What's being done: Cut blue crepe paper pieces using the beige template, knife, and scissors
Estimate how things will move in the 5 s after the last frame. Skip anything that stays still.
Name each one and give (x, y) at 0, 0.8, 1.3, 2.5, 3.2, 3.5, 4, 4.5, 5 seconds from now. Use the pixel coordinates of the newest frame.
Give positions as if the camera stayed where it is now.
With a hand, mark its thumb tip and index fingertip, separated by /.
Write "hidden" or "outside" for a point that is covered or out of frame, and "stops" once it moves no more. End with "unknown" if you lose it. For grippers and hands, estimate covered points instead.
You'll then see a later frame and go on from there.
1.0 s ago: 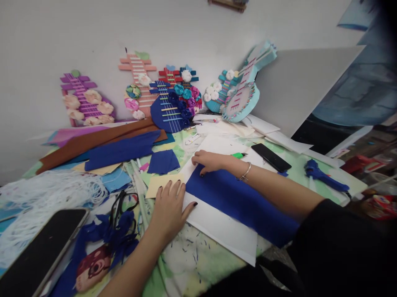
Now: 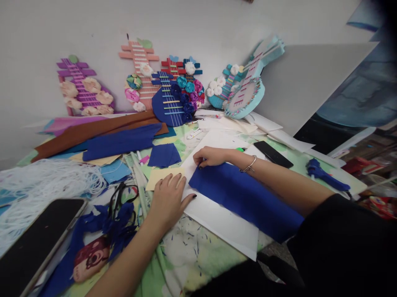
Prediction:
long blue crepe paper sheet: (242, 196) (248, 197) (244, 196) (251, 199) (253, 198) (251, 198) (249, 200) (250, 188) (251, 188)
left hand: (192, 193)/(186, 178) (191, 193)/(186, 179) (191, 192)/(186, 179) (218, 215)/(218, 200) (215, 210)/(215, 201) (215, 211)/(215, 202) (213, 209)/(213, 200) (215, 210)/(219, 200) (215, 211)/(221, 203)
right hand: (202, 167)/(199, 168) (207, 162)/(205, 164) (226, 167)/(219, 164) (227, 167)/(235, 171) (228, 167)/(232, 170) (226, 167)/(229, 170) (231, 170)/(228, 160) (226, 200)/(224, 202) (227, 194)/(224, 197)

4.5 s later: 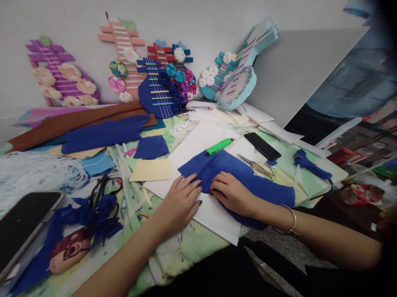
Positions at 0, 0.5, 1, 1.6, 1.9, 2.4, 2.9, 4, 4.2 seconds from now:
long blue crepe paper sheet: (234, 177) (236, 177) (236, 184) (231, 197) (220, 183) (191, 184) (191, 191) (199, 193) (200, 193)
gold-handled scissors: (257, 167) (257, 167) (257, 167) (257, 167) (257, 167) (257, 167) (257, 167) (273, 175) (273, 197)
left hand: (200, 200)/(205, 190) (200, 200)/(206, 192) (193, 194)/(196, 195) (189, 184)/(188, 164) (180, 191)/(171, 162) (168, 203)/(161, 186) (158, 210)/(149, 195) (177, 215)/(170, 207) (185, 209)/(177, 206)
right hand: (212, 190)/(210, 192) (212, 183)/(210, 187) (225, 216)/(222, 222) (242, 181)/(238, 173) (244, 159)/(232, 158) (207, 170)/(194, 156) (205, 216)/(196, 194) (269, 177)/(265, 171) (267, 201)/(257, 189)

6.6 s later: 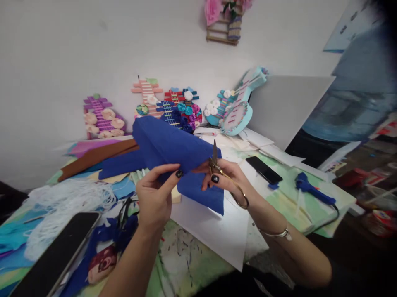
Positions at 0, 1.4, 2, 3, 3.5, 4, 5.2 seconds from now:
long blue crepe paper sheet: (180, 155) (196, 119) (189, 174) (185, 175) (187, 177) (185, 180) (188, 178)
gold-handled scissors: (218, 171) (221, 139) (199, 183) (188, 189) (191, 186) (190, 194) (194, 193)
left hand: (182, 171)/(175, 166) (189, 133)/(166, 111) (177, 179)/(162, 167) (169, 186)/(164, 178) (170, 190)/(162, 179) (168, 192)/(160, 179) (181, 179)/(187, 185)
right hand: (210, 178)/(200, 173) (212, 150)/(216, 138) (194, 182)/(190, 183) (189, 189)/(183, 195) (193, 184)/(187, 195) (192, 185)/(190, 197) (193, 185)/(186, 195)

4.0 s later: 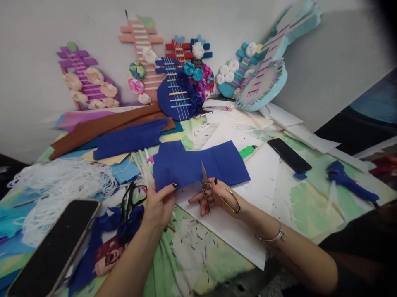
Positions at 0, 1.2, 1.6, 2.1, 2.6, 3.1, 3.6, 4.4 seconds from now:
gold-handled scissors: (208, 188) (211, 185) (217, 183) (216, 187) stops
left hand: (179, 183)/(167, 165) (194, 166)/(201, 173) (192, 173)/(202, 176) (195, 176)/(202, 180) (192, 173)/(198, 174) (192, 183)/(190, 178) (193, 186)/(190, 180) (193, 176)/(186, 164)
right hand: (210, 177)/(206, 188) (211, 176)/(199, 184) (217, 178)/(204, 185) (211, 188)/(200, 187) (208, 192)/(200, 192) (208, 194)/(206, 200) (210, 191)/(207, 200) (207, 194)/(207, 200)

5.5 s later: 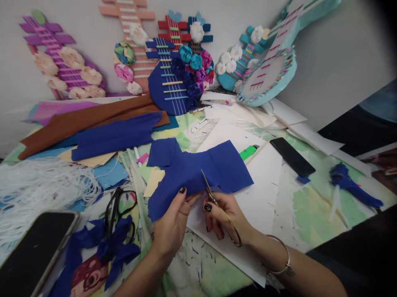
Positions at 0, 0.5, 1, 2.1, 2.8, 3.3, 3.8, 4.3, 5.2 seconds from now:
long blue crepe paper sheet: (198, 172) (198, 171) (197, 171) (198, 171) (199, 173) (200, 172) (204, 177) (209, 183) (210, 185)
gold-handled scissors: (213, 201) (213, 201) (212, 200) (211, 200) (206, 209) (207, 207) (214, 220) stops
left hand: (189, 186)/(184, 168) (187, 186)/(189, 174) (186, 185)/(187, 172) (187, 185)/(188, 175) (179, 181)/(178, 170) (174, 179)/(186, 171) unknown
right hand: (202, 205)/(205, 211) (202, 203)/(205, 210) (202, 202)/(205, 210) (200, 202)/(202, 210) (193, 215)/(206, 219) (195, 214)/(200, 222) (203, 227)/(198, 215) (204, 228)/(206, 217) (204, 224)/(204, 217)

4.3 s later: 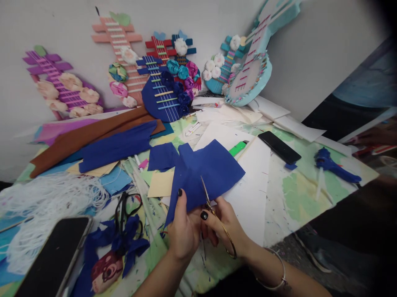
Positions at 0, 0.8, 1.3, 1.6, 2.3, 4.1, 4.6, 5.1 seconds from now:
left hand: (186, 186)/(206, 185) (188, 188)/(204, 208) (185, 187)/(203, 185) (186, 188)/(203, 188) (189, 187)/(209, 191) unknown
right hand: (199, 211)/(203, 206) (200, 209)/(202, 206) (200, 208)/(201, 205) (200, 209)/(202, 206) (202, 206)/(203, 204) (202, 209)/(203, 211) (207, 205)/(202, 209) (204, 204)/(202, 208)

